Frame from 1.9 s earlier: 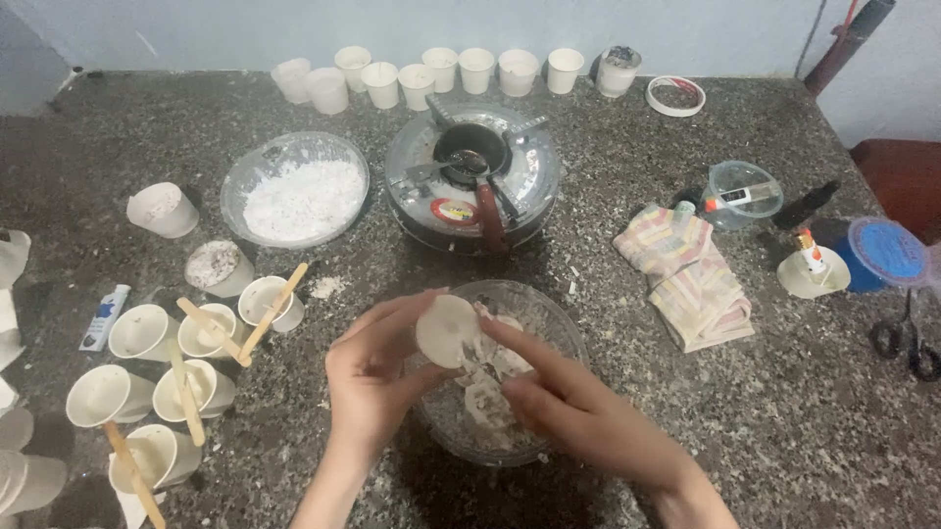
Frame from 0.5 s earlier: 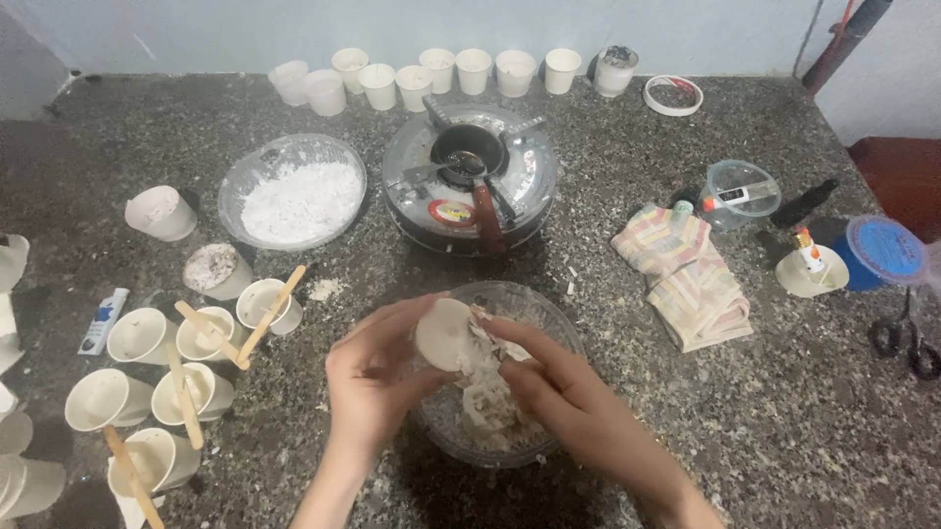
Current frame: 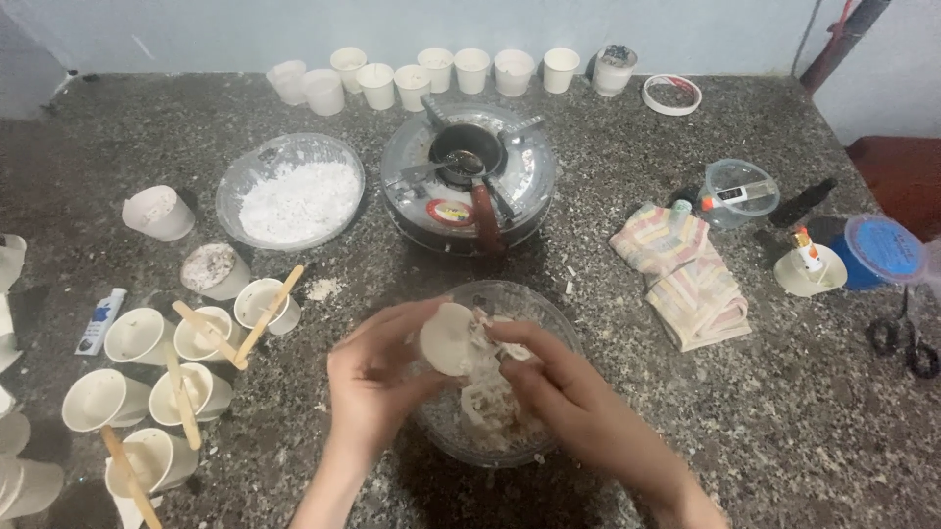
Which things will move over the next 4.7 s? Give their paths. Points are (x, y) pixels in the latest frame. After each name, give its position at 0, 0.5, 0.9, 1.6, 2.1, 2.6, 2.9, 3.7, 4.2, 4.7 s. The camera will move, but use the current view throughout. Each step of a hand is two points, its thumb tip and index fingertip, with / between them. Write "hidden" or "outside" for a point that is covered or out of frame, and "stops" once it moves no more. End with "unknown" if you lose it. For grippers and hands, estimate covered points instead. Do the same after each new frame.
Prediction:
white wax candle: (448, 338) (447, 341) (444, 338) (449, 347) (451, 347) (446, 343) (459, 351) (460, 352) (460, 354) (451, 350)
small metal blade: (493, 342) (486, 359) (483, 378) (490, 373) (493, 374) (479, 376) (493, 351) (496, 347) (492, 347) (484, 366)
left hand: (467, 376)/(440, 309) (464, 380)/(440, 313) (459, 372)/(435, 313) (466, 387)/(443, 322) (467, 387)/(448, 322) (465, 383)/(443, 318) (471, 390)/(453, 323) (473, 392)/(453, 323) (472, 390)/(458, 328) (466, 391)/(446, 321)
right hand: (512, 371)/(481, 337) (506, 376)/(472, 336) (504, 393)/(469, 330) (509, 388)/(474, 335) (513, 390)/(478, 334) (505, 398)/(473, 320) (514, 372)/(478, 335) (515, 372)/(483, 341) (514, 370)/(485, 344) (507, 383)/(470, 335)

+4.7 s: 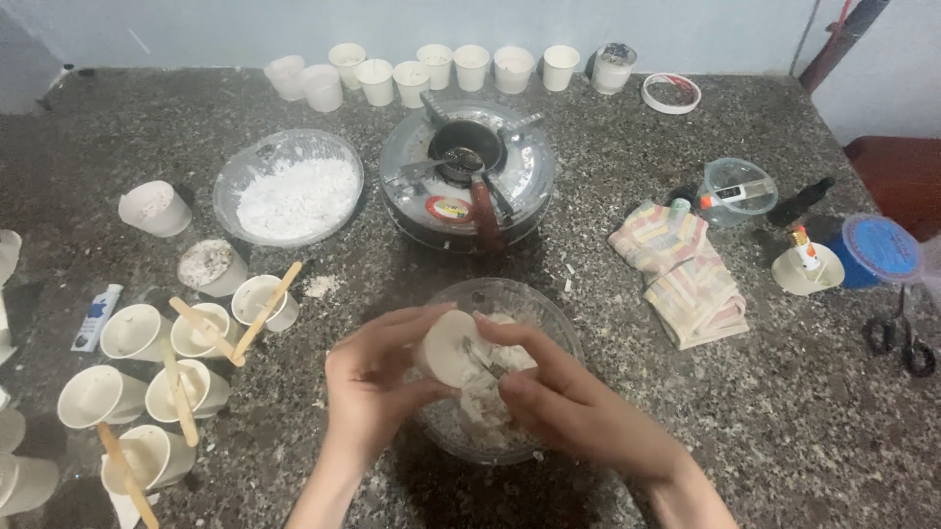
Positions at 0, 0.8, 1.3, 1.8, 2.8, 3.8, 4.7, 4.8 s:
small metal blade: (484, 364) (491, 344) (477, 364) (484, 350) (488, 349) (484, 374) (491, 349) (494, 350)

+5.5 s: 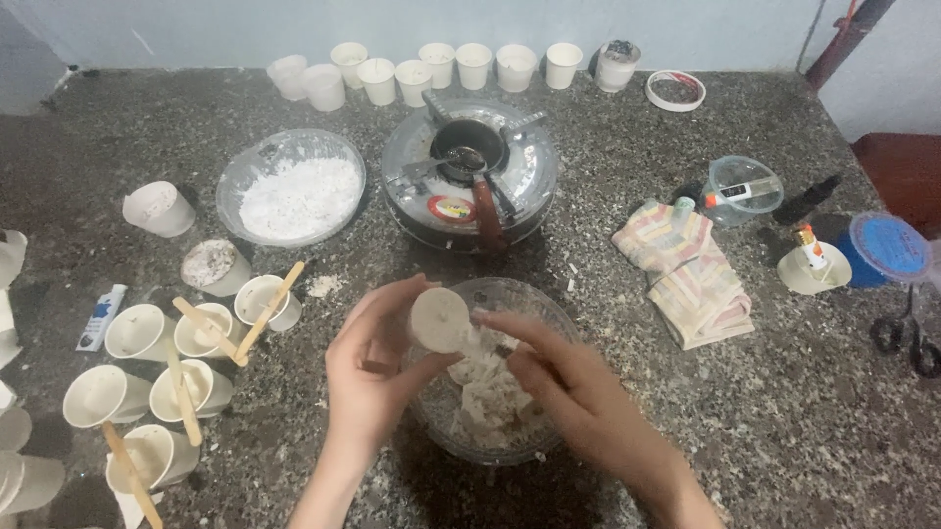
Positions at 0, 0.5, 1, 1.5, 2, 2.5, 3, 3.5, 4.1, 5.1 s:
white wax candle: (438, 320) (464, 335) (437, 336) (446, 341) (446, 346) (448, 344) (449, 345) (453, 349) stops
small metal blade: (500, 348) (514, 325) (507, 322) (502, 349) (499, 351) (491, 375) (493, 368) (502, 350) (492, 367) (496, 358)
left hand: (457, 350)/(426, 288) (471, 368)/(447, 306) (458, 361)/(430, 303) (468, 378)/(442, 306) (470, 382)/(441, 309) (469, 383)/(439, 307) (470, 388)/(441, 309) stops
right hand: (513, 361)/(477, 318) (520, 350)/(503, 295) (516, 342)/(487, 292) (512, 364)/(478, 313) (511, 367)/(473, 322) (509, 387)/(474, 316) (513, 384)/(479, 324) (518, 371)/(482, 332) (510, 387)/(474, 319) (515, 378)/(478, 339)

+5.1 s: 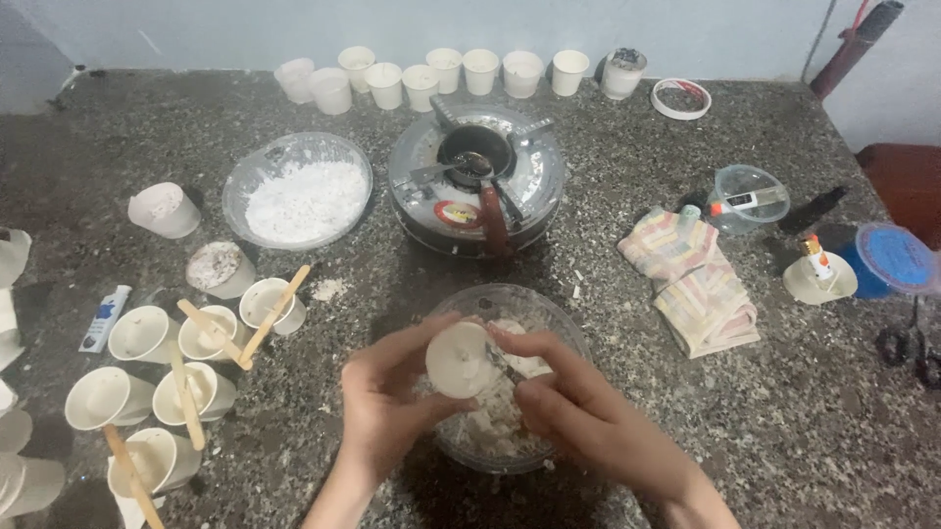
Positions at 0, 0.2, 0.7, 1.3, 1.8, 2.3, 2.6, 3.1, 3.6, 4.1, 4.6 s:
small metal blade: (504, 366) (509, 362) (497, 385) (505, 367) (512, 355) (511, 346) (517, 340) (519, 354) (507, 385) (516, 349) (507, 371)
left hand: (477, 401)/(453, 319) (482, 406)/(457, 320) (477, 393)/(449, 313) (478, 397)/(453, 318) (485, 398)/(460, 316) (484, 389)/(460, 309) (485, 385)/(460, 307) (480, 385)/(465, 309) (476, 379)/(459, 306) (477, 387)/(458, 310) (484, 388)/(464, 315)
right hand: (523, 386)/(486, 346) (531, 381)/(493, 351) (515, 402)/(481, 332) (519, 386)/(485, 338) (526, 370)/(489, 339) (525, 367)/(492, 330) (535, 355)/(499, 322) (525, 370)/(493, 318) (521, 394)/(489, 317) (532, 365)/(491, 327) (526, 390)/(493, 331)

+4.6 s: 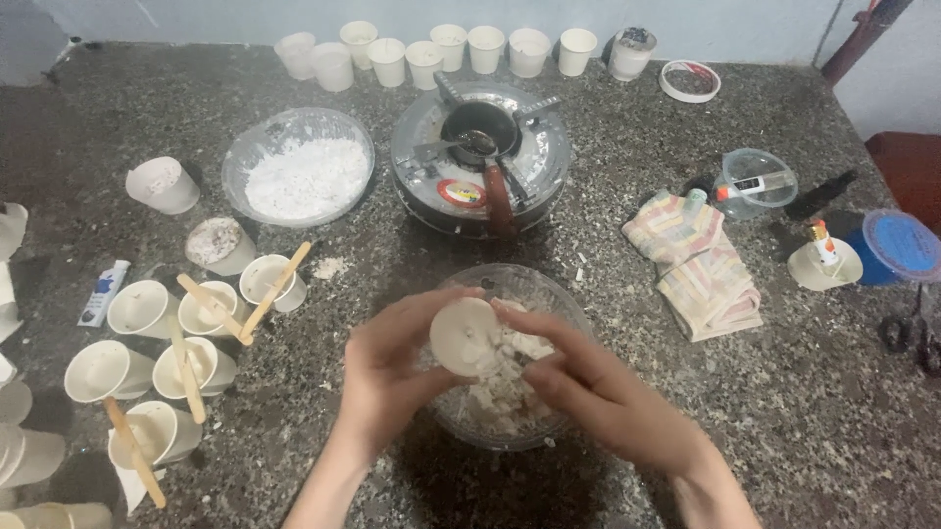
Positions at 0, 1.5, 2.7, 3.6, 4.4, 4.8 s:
small metal blade: (512, 357) (519, 336) (507, 359) stops
right hand: (531, 376)/(497, 317) (533, 353)/(499, 320) (530, 376)/(495, 315) (524, 377)/(487, 326) (524, 375)/(499, 342) (525, 378)/(489, 315)

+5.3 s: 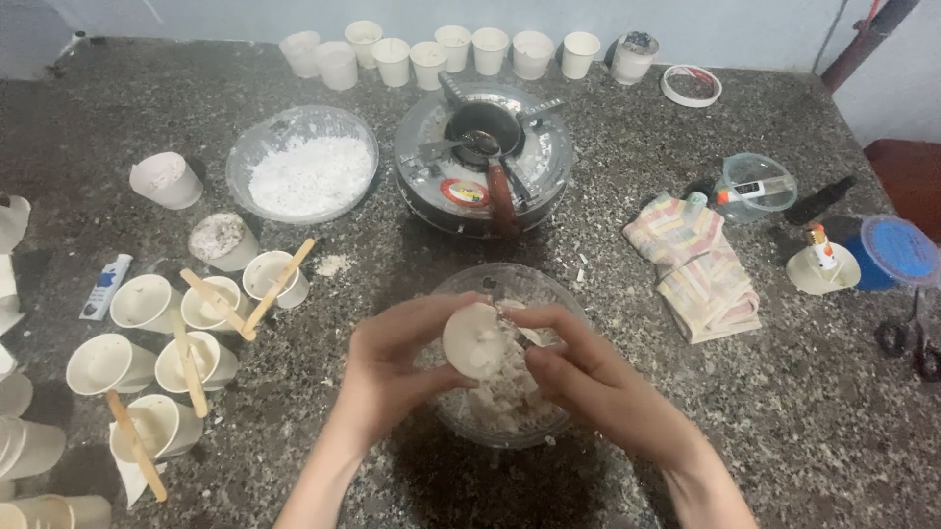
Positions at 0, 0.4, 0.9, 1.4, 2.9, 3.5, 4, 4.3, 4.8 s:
white wax candle: (475, 341) (472, 343) (475, 347) (476, 347) (452, 316) (462, 328) (456, 325) stops
small metal blade: (522, 339) (517, 355) (518, 355) (524, 344) (513, 318) (499, 347) (493, 349) (501, 332) (491, 343)
left hand: (483, 382)/(476, 302) (480, 383)/(478, 309) (478, 383)/(481, 309) (477, 383)/(478, 310) (462, 340)/(434, 293) (479, 369)/(460, 295) (474, 363)/(453, 291) (472, 365)/(452, 294) (468, 371)/(450, 298)
right hand: (531, 359)/(501, 325) (528, 373)/(496, 316) (534, 371)/(505, 330) (534, 360)/(502, 331) (537, 341)/(505, 307) (522, 369)/(509, 355) (519, 368)/(516, 368) (524, 354)/(515, 350) (520, 362)/(506, 360)

